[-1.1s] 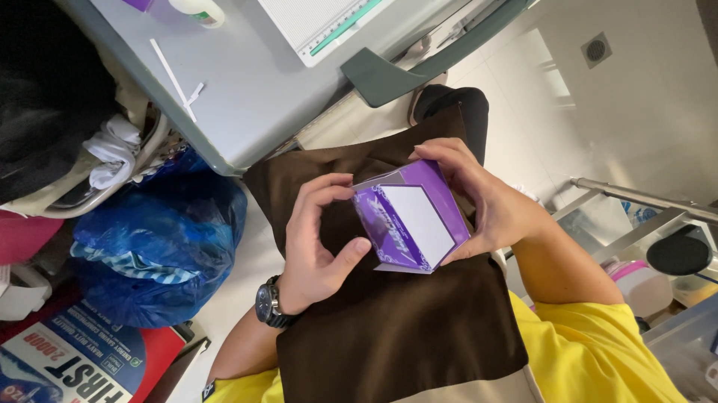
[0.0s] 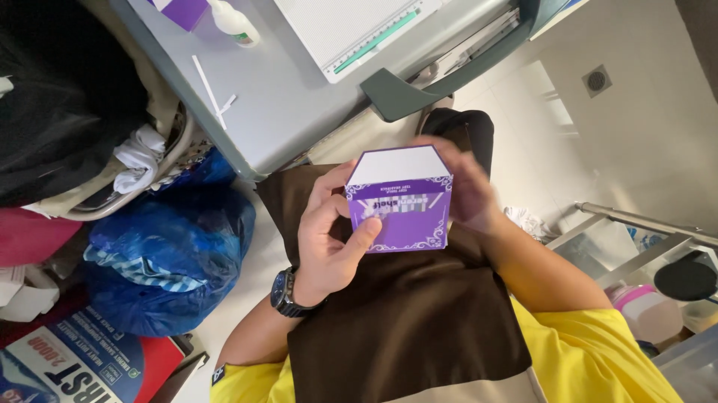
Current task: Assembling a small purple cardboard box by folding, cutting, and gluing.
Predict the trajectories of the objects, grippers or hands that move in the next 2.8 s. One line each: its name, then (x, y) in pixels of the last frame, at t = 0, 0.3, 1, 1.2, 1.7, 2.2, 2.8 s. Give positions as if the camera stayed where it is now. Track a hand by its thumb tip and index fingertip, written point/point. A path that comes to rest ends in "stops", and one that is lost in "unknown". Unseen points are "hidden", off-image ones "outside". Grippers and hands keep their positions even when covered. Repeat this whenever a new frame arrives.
small purple cardboard box: (401, 201) (411, 195) (474, 152) (478, 158) (469, 159) (466, 160) (444, 165)
left hand: (376, 219)/(359, 228) (389, 212)/(371, 219) (379, 246)/(410, 177) (402, 241)/(423, 213) (402, 223)/(425, 209) (400, 220)/(430, 208) (397, 259)/(404, 201)
right hand: (465, 157)/(417, 145) (432, 221)/(432, 175) (435, 201)/(459, 229) (439, 210)/(444, 224) (424, 200)/(421, 198) (425, 201)/(421, 208) (408, 216)/(444, 226)

